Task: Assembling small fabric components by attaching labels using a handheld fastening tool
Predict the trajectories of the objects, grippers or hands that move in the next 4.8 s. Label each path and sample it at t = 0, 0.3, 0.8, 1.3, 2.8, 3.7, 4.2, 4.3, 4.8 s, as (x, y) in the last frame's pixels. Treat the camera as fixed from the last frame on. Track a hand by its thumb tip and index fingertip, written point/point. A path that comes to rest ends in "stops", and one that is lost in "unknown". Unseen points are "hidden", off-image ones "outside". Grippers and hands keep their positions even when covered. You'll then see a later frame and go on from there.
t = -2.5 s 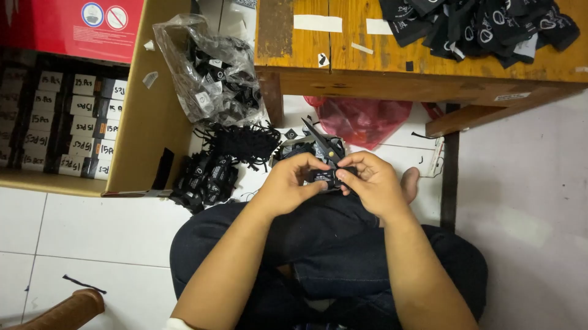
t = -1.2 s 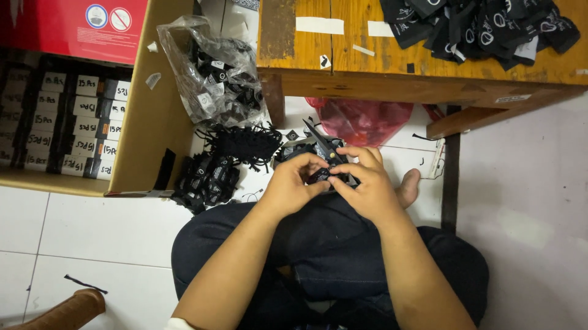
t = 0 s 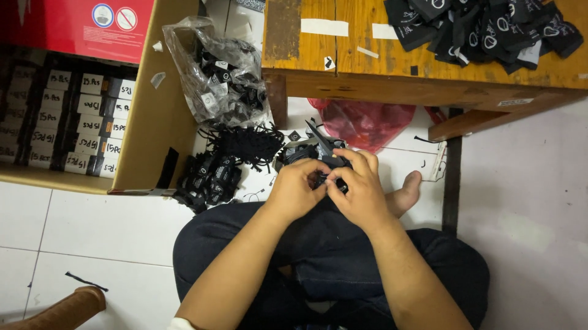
small folded bundle of black labels: (322, 180) (322, 180) (322, 176) (327, 171) (325, 176) (335, 174) stops
left hand: (327, 186)/(328, 172) (327, 184)/(331, 172) (329, 179)/(329, 167) (328, 184)/(327, 165) (329, 189)/(329, 167) (327, 190)/(331, 169) (327, 188)/(324, 157) stops
right hand: (326, 180)/(331, 178) (326, 178)/(329, 179) (326, 174)/(330, 173) (339, 171)/(338, 165) (331, 174)/(332, 172) (345, 165)/(347, 157) (331, 178)/(343, 146) (333, 173)/(340, 150) (336, 171)/(343, 149)

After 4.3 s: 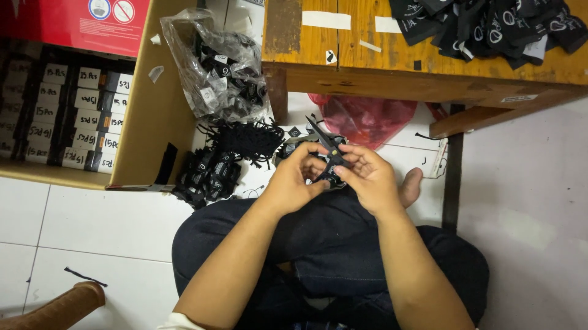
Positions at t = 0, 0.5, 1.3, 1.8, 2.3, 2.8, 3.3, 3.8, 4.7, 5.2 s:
small folded bundle of black labels: (331, 170) (334, 171) (329, 176) (333, 172) (331, 169) (331, 160) (328, 160) (333, 166) (329, 160) (318, 160)
left hand: (327, 186)/(325, 154) (329, 178)/(326, 156) (324, 178)/(325, 153) (332, 180)/(330, 166) (327, 173)/(326, 156) (329, 172)/(325, 148) (327, 174)/(329, 152) (328, 169)/(329, 165) (326, 169)/(322, 164) (316, 159)/(313, 153)
right hand: (334, 170)/(341, 147) (337, 169)/(344, 146) (330, 180)/(335, 147) (338, 172)/(345, 141) (334, 172)/(342, 142) (332, 172)/(335, 151) (332, 168)/(333, 156) (340, 163)/(340, 162) (331, 163)/(333, 157) (322, 166)/(323, 159)

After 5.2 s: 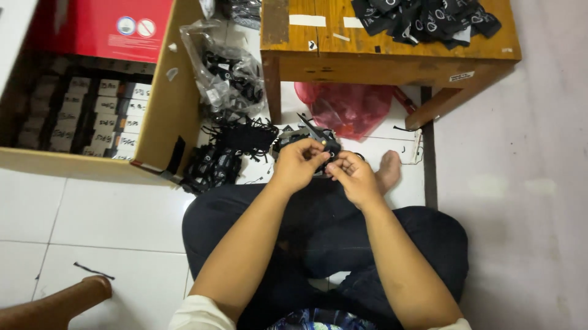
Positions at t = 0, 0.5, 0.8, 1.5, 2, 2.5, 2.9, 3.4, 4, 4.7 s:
small folded bundle of black labels: (329, 159) (332, 169) (332, 171) (327, 175) (325, 172) (328, 165) (240, 140) hidden hidden hidden
stack of black printed fabric labels: hidden hidden hidden hidden hidden hidden hidden hidden (311, 145) (340, 159)
left hand: (327, 158)/(324, 152) (325, 176)/(324, 167) (323, 173)/(322, 166) (328, 168)/(326, 161) (320, 157)/(319, 160) (326, 170)/(322, 160) (243, 149)/(240, 139) (213, 160)/(209, 156) (241, 136)/(234, 137) (335, 143)/(334, 147)
right hand: (332, 166)/(333, 159) (334, 179)/(335, 176) (334, 180)/(336, 176) (328, 186)/(330, 180) (325, 187)/(329, 180) (330, 183)/(332, 175) (333, 177)/(334, 170) (308, 159)/(304, 145) (309, 149)/(310, 143) (340, 163)/(343, 156)

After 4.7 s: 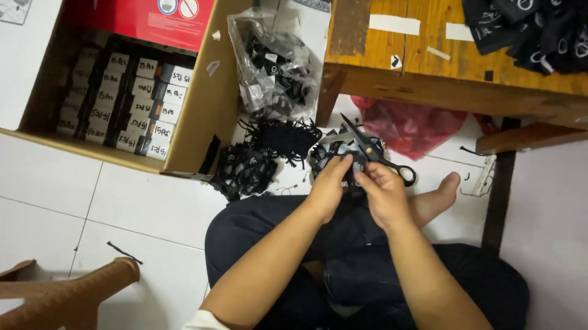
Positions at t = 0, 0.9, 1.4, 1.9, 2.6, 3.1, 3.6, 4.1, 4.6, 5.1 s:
stack of black printed fabric labels: (356, 171) (350, 171) (353, 170) (351, 172) (344, 165) (339, 162) (337, 162) (339, 161) stops
left hand: (351, 155)/(349, 156) (344, 171)/(342, 160) (347, 186)/(358, 181) (349, 175)/(359, 173) (350, 172)/(350, 165) (345, 170)/(341, 161) (345, 171)/(338, 161) (347, 172)/(341, 161) (344, 170)/(344, 162) (350, 175)/(345, 163)
right hand: (355, 174)/(358, 167) (349, 182)/(358, 157) (350, 179)/(362, 151) (348, 173)/(364, 149) (356, 168)/(362, 164) (364, 163)/(364, 157) (353, 168)/(355, 165) (356, 166)/(357, 165) (353, 167)/(357, 160) (356, 164)/(362, 171)

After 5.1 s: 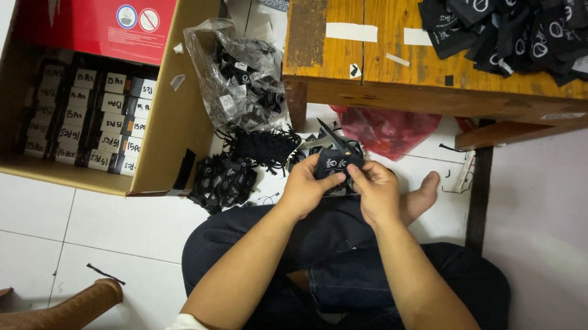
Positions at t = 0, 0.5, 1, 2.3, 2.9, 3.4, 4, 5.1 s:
right hand: (350, 165)/(355, 172) (352, 167)/(356, 169) (353, 164)/(358, 168) (353, 165)/(358, 167) (355, 163)/(354, 171) (353, 164)/(353, 165) (356, 163)/(353, 168) (364, 162)/(363, 167)

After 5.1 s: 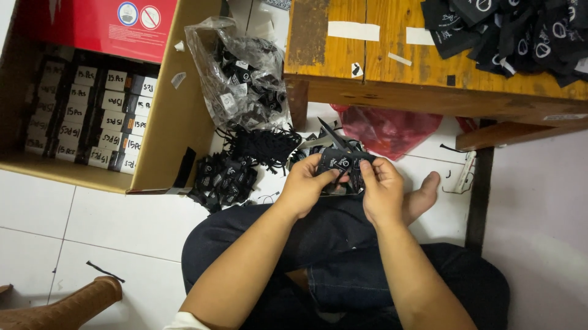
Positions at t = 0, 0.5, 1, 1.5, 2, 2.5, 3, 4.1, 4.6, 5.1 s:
right hand: (364, 161)/(363, 166) (357, 166)/(363, 160) (352, 165)/(356, 160) (346, 173)/(351, 156) (358, 166)/(360, 163) (350, 171)/(353, 162) (350, 169)/(354, 161) (361, 164)/(366, 156) (345, 172)/(349, 162) (348, 174)/(357, 148)

